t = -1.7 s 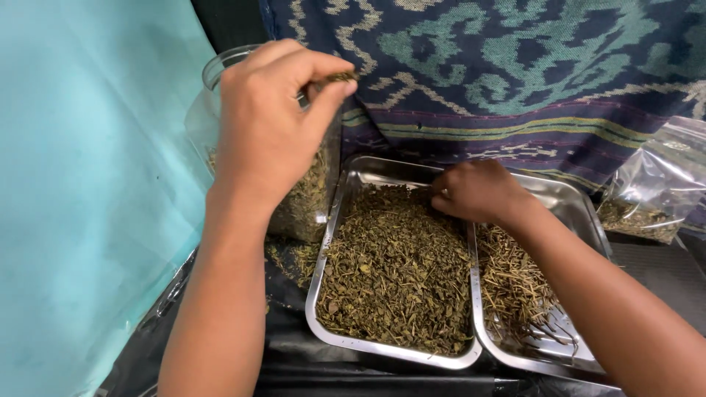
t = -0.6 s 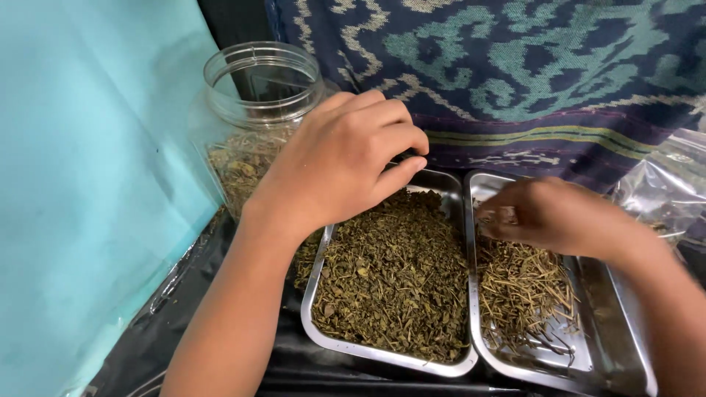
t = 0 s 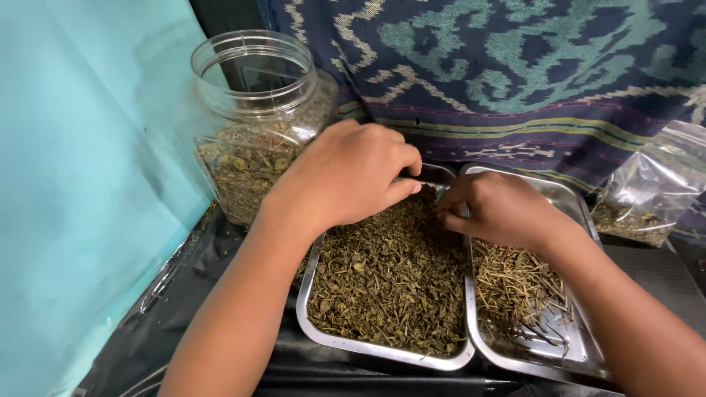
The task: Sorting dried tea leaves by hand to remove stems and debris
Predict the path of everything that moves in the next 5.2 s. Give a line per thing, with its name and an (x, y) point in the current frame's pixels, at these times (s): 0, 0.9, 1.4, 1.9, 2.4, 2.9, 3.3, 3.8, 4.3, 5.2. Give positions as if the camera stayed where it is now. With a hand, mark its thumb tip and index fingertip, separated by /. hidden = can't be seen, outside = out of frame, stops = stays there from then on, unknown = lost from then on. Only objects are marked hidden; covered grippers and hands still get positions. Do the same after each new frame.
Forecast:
pinch of dried tea leaves: hidden hidden hidden hidden hidden (299, 46) (247, 39) hidden hidden hidden
left hand: (418, 187)/(410, 177) (409, 190)/(404, 180) (409, 256)/(403, 230) (383, 234)/(382, 242) (422, 207)/(412, 214) (318, 44)/(316, 41) (261, 42)/(245, 71) (259, 50)/(268, 61) (350, 56)/(356, 54) (426, 163)/(420, 155)
right hand: (446, 221)/(439, 217) (399, 214)/(409, 206) (506, 249)/(529, 262) (505, 244)/(492, 243) (428, 281)/(425, 264) (489, 264)/(486, 269) (466, 246)/(456, 225) (391, 252)/(386, 237) (428, 238)/(433, 239) (456, 266)/(446, 245)

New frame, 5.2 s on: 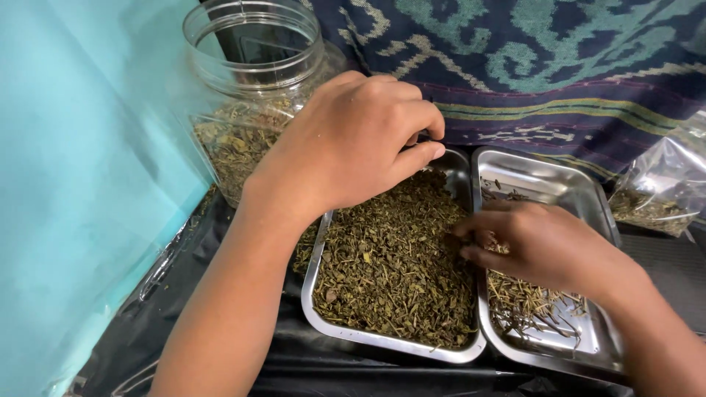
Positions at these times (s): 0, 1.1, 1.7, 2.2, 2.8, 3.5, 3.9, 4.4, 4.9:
left hand: (441, 148)/(434, 139) (433, 154)/(423, 146) (437, 152)/(428, 142) (440, 156)/(428, 154) (439, 159)/(425, 154) (440, 193)/(433, 179) (421, 207)/(400, 197) (414, 200)/(383, 202) (416, 194)/(385, 195)
right hand: (466, 256)/(455, 234) (408, 204)/(398, 181) (381, 207)/(379, 199) (411, 198)/(416, 181) (388, 202)/(386, 196) (429, 220)/(447, 221) (420, 219)/(417, 208) (407, 214)/(403, 194) (415, 211)/(403, 205)

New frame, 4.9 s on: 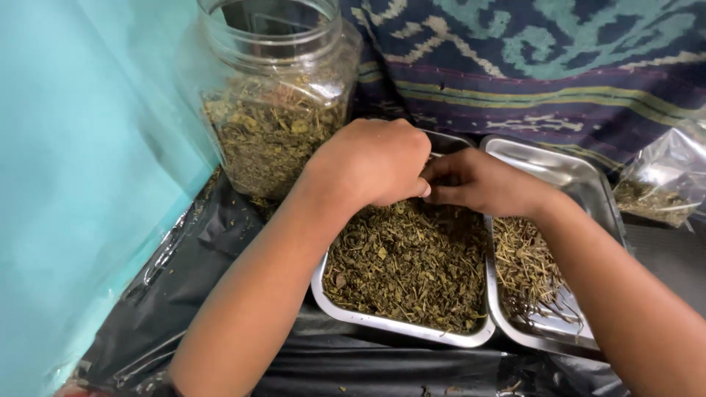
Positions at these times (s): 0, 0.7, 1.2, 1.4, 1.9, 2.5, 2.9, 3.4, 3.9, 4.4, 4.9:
left hand: (430, 180)/(398, 181) (428, 199)/(406, 186) (423, 195)/(403, 183) (416, 199)/(401, 189) (402, 198)/(392, 195) (392, 185)/(388, 193) (383, 192)/(384, 202) (380, 180)/(385, 197) (393, 177)/(391, 182) (401, 187)/(389, 199) (406, 223)/(399, 214)
right hand: (427, 198)/(413, 192) (416, 203)/(411, 189) (427, 197)/(417, 189) (443, 196)/(432, 190) (445, 212)/(437, 201) (417, 242)/(418, 232) (469, 208)/(455, 206) (538, 218)/(521, 221) (448, 212)/(438, 195) (441, 231)/(437, 221) (536, 220)/(518, 211)

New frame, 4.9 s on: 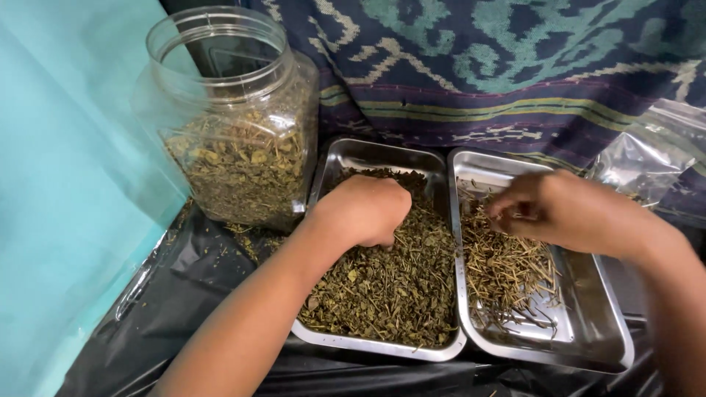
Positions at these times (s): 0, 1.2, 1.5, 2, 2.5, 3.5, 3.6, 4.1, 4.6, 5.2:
pinch of dried tea leaves: hidden (407, 204) (408, 207) (408, 208) (270, 38) hidden hidden hidden hidden hidden
left hand: (381, 238)/(373, 230) (401, 219)/(394, 212) (405, 222)/(395, 209) (402, 216)/(387, 205) (292, 35)/(290, 36) (253, 12)/outside outside (418, 145)/(414, 140) (416, 142)/(409, 140) (411, 189)/(405, 182)
right hand: (505, 228)/(489, 220) (477, 219)/(465, 212) (422, 114)/(414, 112) (288, 26)/(273, 8) (432, 202)/(421, 198) (450, 220)/(453, 222) (468, 222)/(480, 229) (422, 210)/(414, 201) (384, 205)/(387, 194) (515, 248)/(503, 233)

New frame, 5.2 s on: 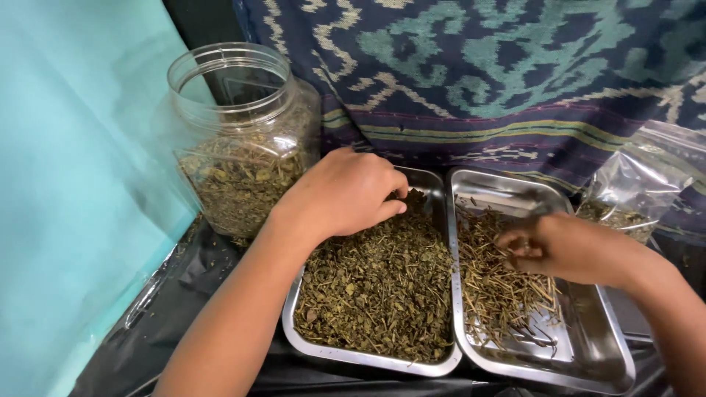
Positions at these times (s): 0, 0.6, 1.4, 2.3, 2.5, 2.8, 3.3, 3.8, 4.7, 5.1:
left hand: (403, 208)/(398, 201) (397, 188)/(397, 179) (387, 170)/(389, 161) (395, 205)/(393, 187) (396, 206)/(392, 190) (396, 206)/(392, 190) (392, 210)/(391, 195) (399, 282)/(389, 260) (420, 218)/(421, 205) (430, 220)/(402, 236)
right hand: (510, 267)/(498, 252) (377, 194)/(372, 188) (396, 223)/(383, 243) (407, 264)/(403, 255) (404, 285)/(399, 271) (419, 282)/(403, 262) (510, 267)/(488, 233) (466, 280)/(450, 248) (439, 256)/(435, 247) (444, 264)/(442, 251)

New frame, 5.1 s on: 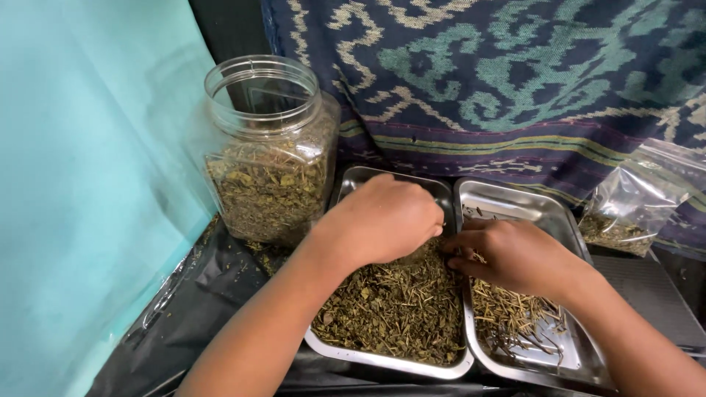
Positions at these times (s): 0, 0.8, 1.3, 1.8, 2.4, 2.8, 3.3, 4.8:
pinch of dried tea leaves: (440, 225) hidden hidden hidden hidden (438, 225) (411, 168) hidden
small bunch of tea stems: hidden hidden (437, 283) (506, 267) (528, 268) (545, 284) hidden hidden
left hand: (444, 226)/(417, 240) (386, 228)/(385, 235) (395, 242)/(389, 244) (400, 268)/(417, 251) (400, 247)/(396, 256) (436, 237)/(436, 223) (412, 174)/(411, 167) (403, 116)/(375, 116)
right hand: (454, 268)/(452, 256) (413, 288)/(414, 277) (426, 291)/(427, 277) (479, 270)/(478, 274) (497, 270)/(492, 273) (530, 293)/(528, 300) (471, 291)/(465, 279) (415, 269)/(407, 257)

